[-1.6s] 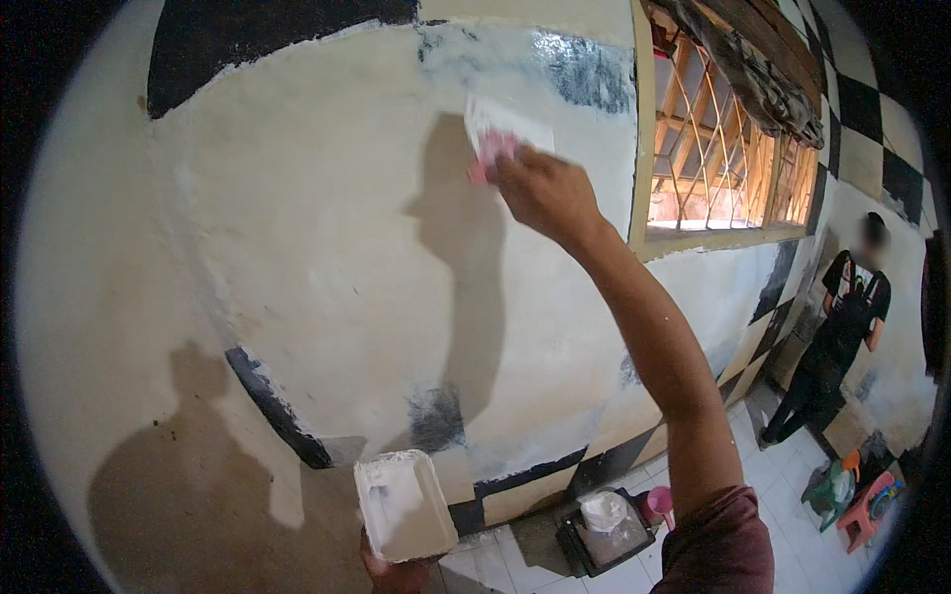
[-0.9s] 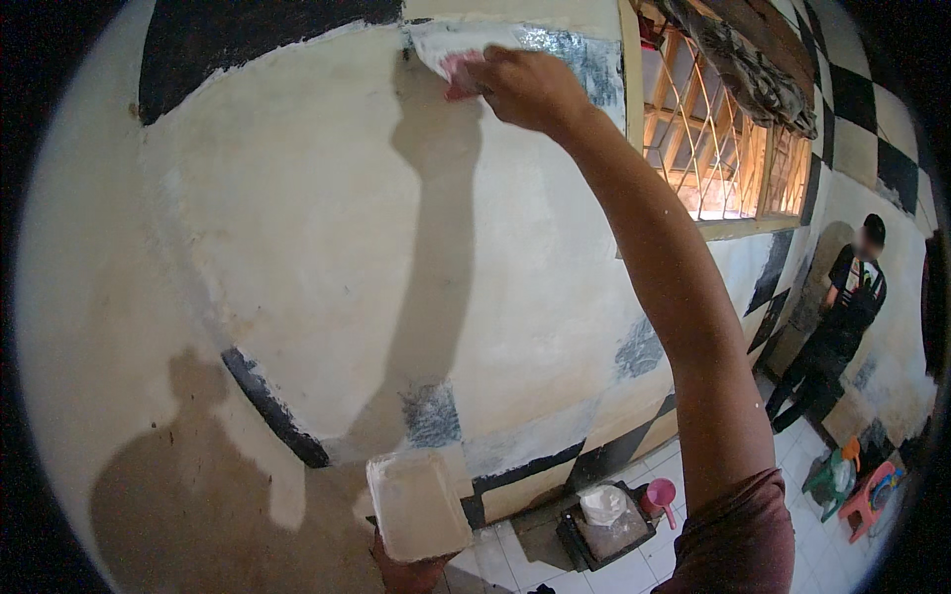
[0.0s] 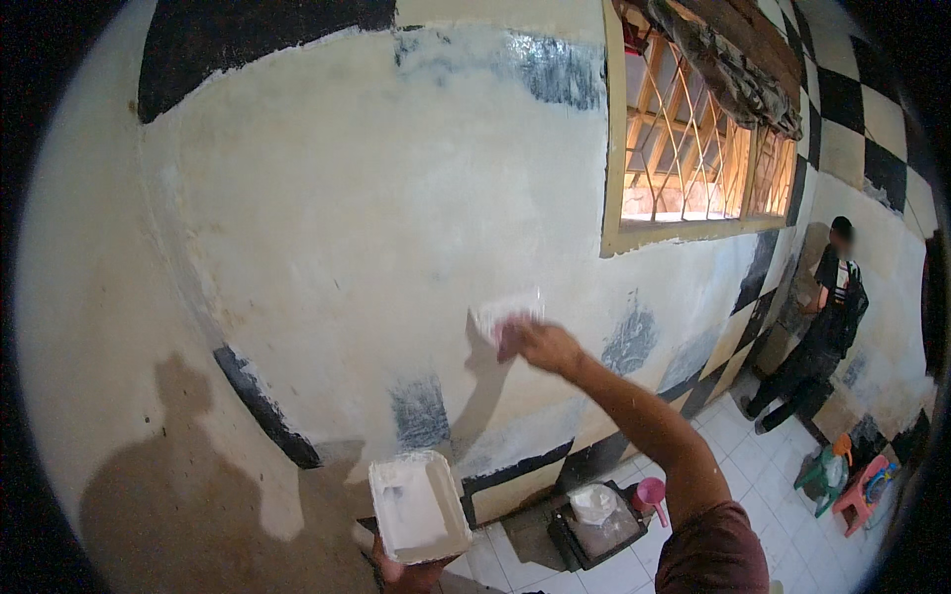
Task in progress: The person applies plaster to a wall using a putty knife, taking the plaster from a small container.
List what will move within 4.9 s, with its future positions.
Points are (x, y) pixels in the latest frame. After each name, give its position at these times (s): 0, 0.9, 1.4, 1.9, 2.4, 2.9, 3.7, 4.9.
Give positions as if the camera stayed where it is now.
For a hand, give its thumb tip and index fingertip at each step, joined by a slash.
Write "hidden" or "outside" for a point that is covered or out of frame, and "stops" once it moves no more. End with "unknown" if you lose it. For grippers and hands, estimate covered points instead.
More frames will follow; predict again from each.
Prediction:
red plastic putty knife: (508, 322) (424, 60) (470, 74) (586, 187) (371, 69) (506, 82) (456, 64) (435, 258)
small rectangular plaster container: (418, 506) (380, 505) (395, 495) (424, 490) (425, 503) (433, 497) hidden hidden
left hand: (376, 527)/(401, 501) (342, 524)/(364, 496) (355, 522)/(382, 491) (387, 512)/(413, 483) (385, 522)/(411, 494) (391, 520)/(417, 491) unknown
right hand: (526, 345)/(511, 329) (408, 101)/(410, 92) (495, 105)/(469, 103) (598, 196)/(595, 191) (364, 111)/(365, 99) (523, 124)/(509, 112) (485, 97)/(464, 84) (468, 264)/(435, 255)

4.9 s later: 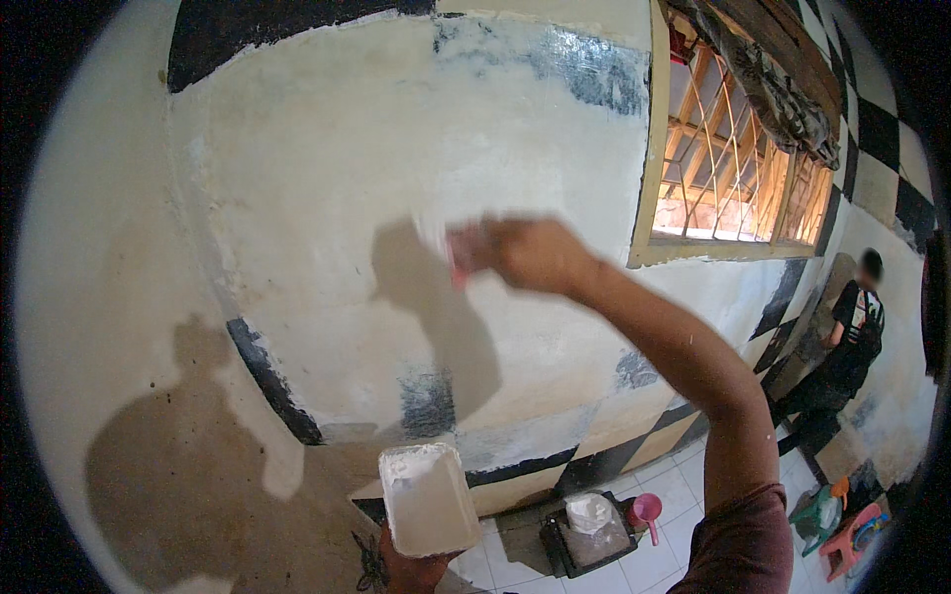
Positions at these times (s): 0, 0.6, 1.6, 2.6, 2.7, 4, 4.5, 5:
red plastic putty knife: (458, 248) (445, 118) (419, 49) (456, 70) (460, 151) (533, 23) (537, 356) (527, 366)
right hand: (491, 258)/(458, 245) (488, 121)/(453, 117) (414, 87)/(418, 81) (495, 84)/(469, 76) (498, 164)/(474, 155) (577, 44)/(555, 27) (552, 373)/(536, 351) (544, 372)/(524, 355)

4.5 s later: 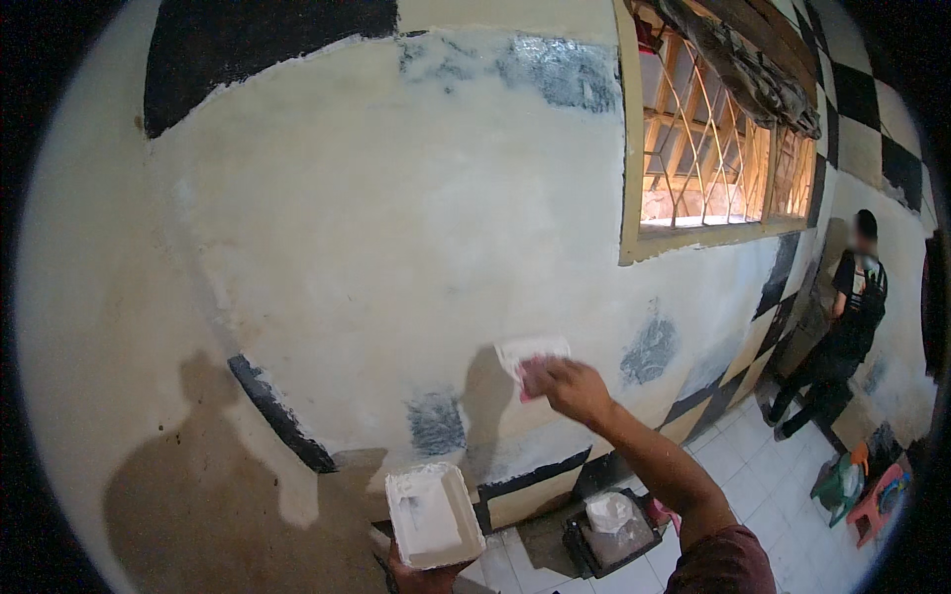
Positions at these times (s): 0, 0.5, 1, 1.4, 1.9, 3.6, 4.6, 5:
red plastic putty knife: (532, 364) (523, 374) (509, 213) (555, 445) (543, 453) (600, 457) (648, 436) (661, 437)
small rectangular plaster container: (434, 515) (436, 513) (437, 515) (449, 511) (464, 504) (576, 464) (624, 449) (634, 446)
left hand: (384, 533)/(415, 506) (391, 528)/(424, 503) (399, 532)/(431, 508) (411, 526)/(441, 503) (431, 512)/(466, 495) (540, 476)/(576, 457) (596, 459)/(622, 444) (606, 458)/(631, 440)
right hand: (549, 378)/(530, 359) (541, 379)/(519, 364) (509, 254)/(509, 235) (551, 463)/(551, 452) (569, 459)/(562, 455) (618, 445)/(613, 446) (663, 426)/(656, 429) (677, 423)/(672, 428)

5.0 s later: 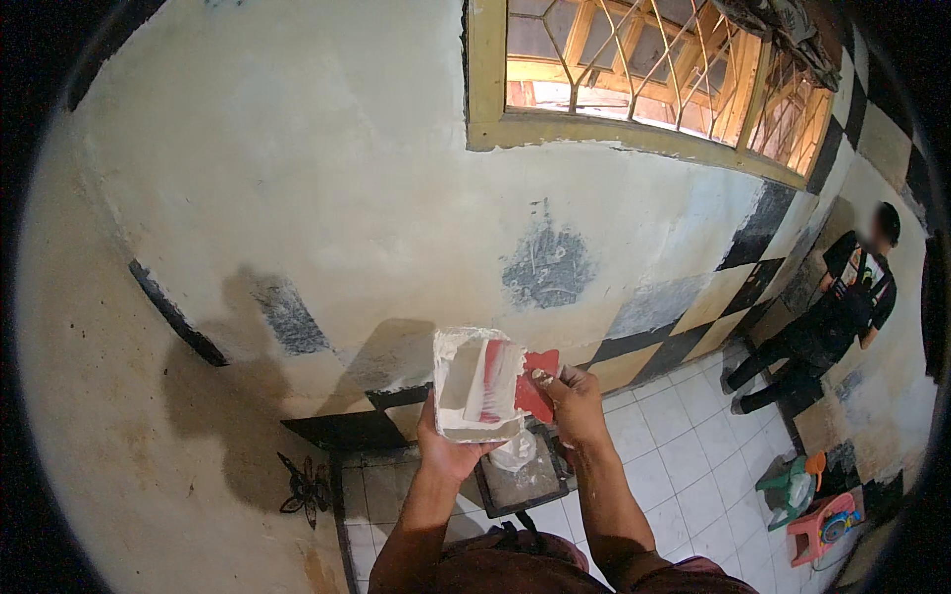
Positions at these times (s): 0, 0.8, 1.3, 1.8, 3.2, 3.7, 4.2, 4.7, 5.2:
red plastic putty knife: (513, 383) (488, 420) (483, 422) (467, 438) (443, 421) (444, 343) (409, 281) (461, 351) (399, 258)
small rectangular plaster container: (477, 385) (488, 421) (458, 429) (434, 442) (412, 436) (399, 430) (395, 442) (392, 443) (389, 448)
left hand: (432, 390)/(478, 376) (443, 424)/(483, 415) (410, 432)/(461, 419) (382, 445)/(436, 429) (384, 445)/(409, 429) (371, 439)/(394, 422) (369, 452)/(389, 438) (367, 455)/(387, 437) (363, 463)/(380, 442)
right hand: (538, 371)/(532, 374) (500, 411)/(498, 412) (515, 414)/(505, 418) (500, 431)/(493, 432) (456, 432)/(456, 429) (453, 357)/(449, 357) (408, 319)/(408, 314) (455, 367)/(463, 357) (381, 276)/(386, 266)

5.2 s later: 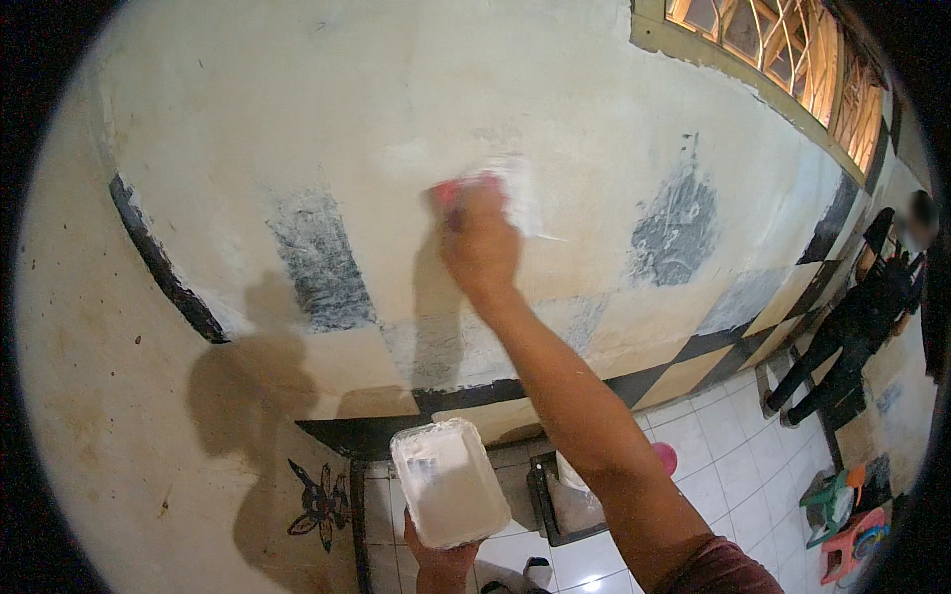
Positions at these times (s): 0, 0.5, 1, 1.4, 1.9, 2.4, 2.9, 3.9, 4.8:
red plastic putty knife: (487, 196) (496, 167) (527, 209) (547, 231) (555, 218) (498, 167) (638, 221) (489, 191) (386, 232)
small rectangular plaster container: (449, 483) (433, 485) (450, 479) (451, 485) (432, 502) (434, 496) (439, 496) (444, 491) (422, 495)
left hand: (410, 504)/(435, 473) (397, 503)/(427, 474) (408, 504)/(436, 478) (404, 506)/(436, 482) (396, 520)/(425, 492) (392, 518)/(423, 485) (397, 515)/(425, 487) (399, 512)/(429, 482) (377, 514)/(410, 482)
right hand: (457, 223)/(467, 207) (503, 221)/(499, 202) (517, 240)/(507, 217) (562, 256)/(548, 239) (536, 228)/(548, 220) (493, 217)/(500, 205) (627, 244)/(630, 240) (476, 245)/(472, 222) (391, 269)/(383, 245)

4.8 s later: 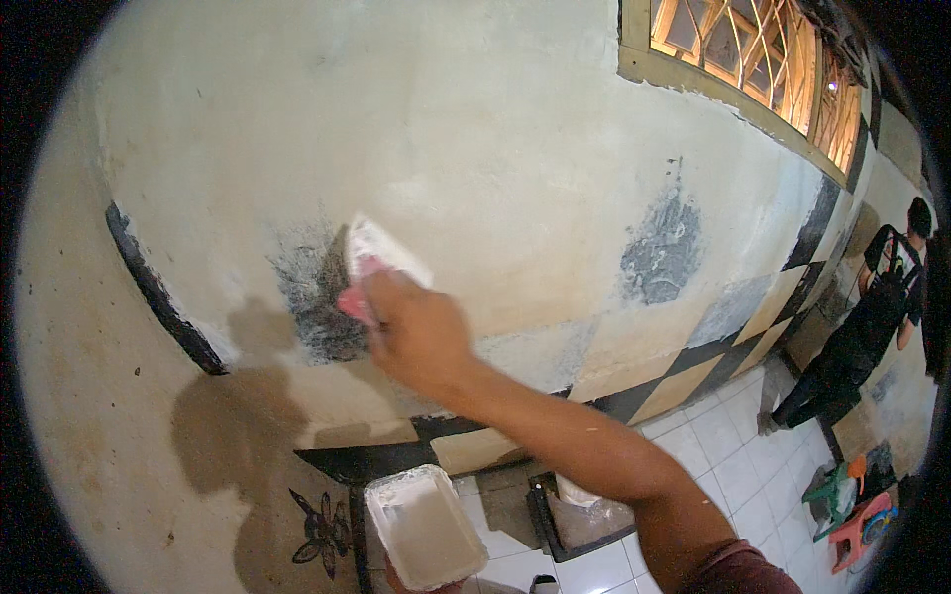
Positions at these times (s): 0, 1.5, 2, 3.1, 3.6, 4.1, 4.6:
red plastic putty knife: (379, 272) (470, 175) (566, 194) (552, 318) (551, 389) (599, 445) (581, 470)
small rectangular plaster container: (425, 527) (455, 530) (469, 539) (472, 542) (490, 526) (522, 486) (541, 464)
left hand: (381, 547)/(412, 515) (409, 554)/(435, 520) (432, 557)/(455, 531) (445, 566)/(460, 540) (516, 557)/(474, 527) (486, 504)/(509, 482) (505, 477)/(529, 455)
right hand: (386, 308)/(377, 284) (454, 236)/(453, 203) (569, 261)/(558, 225) (555, 336)/(544, 317) (554, 414)/(550, 389) (630, 446)/(626, 429) (600, 460)/(594, 456)

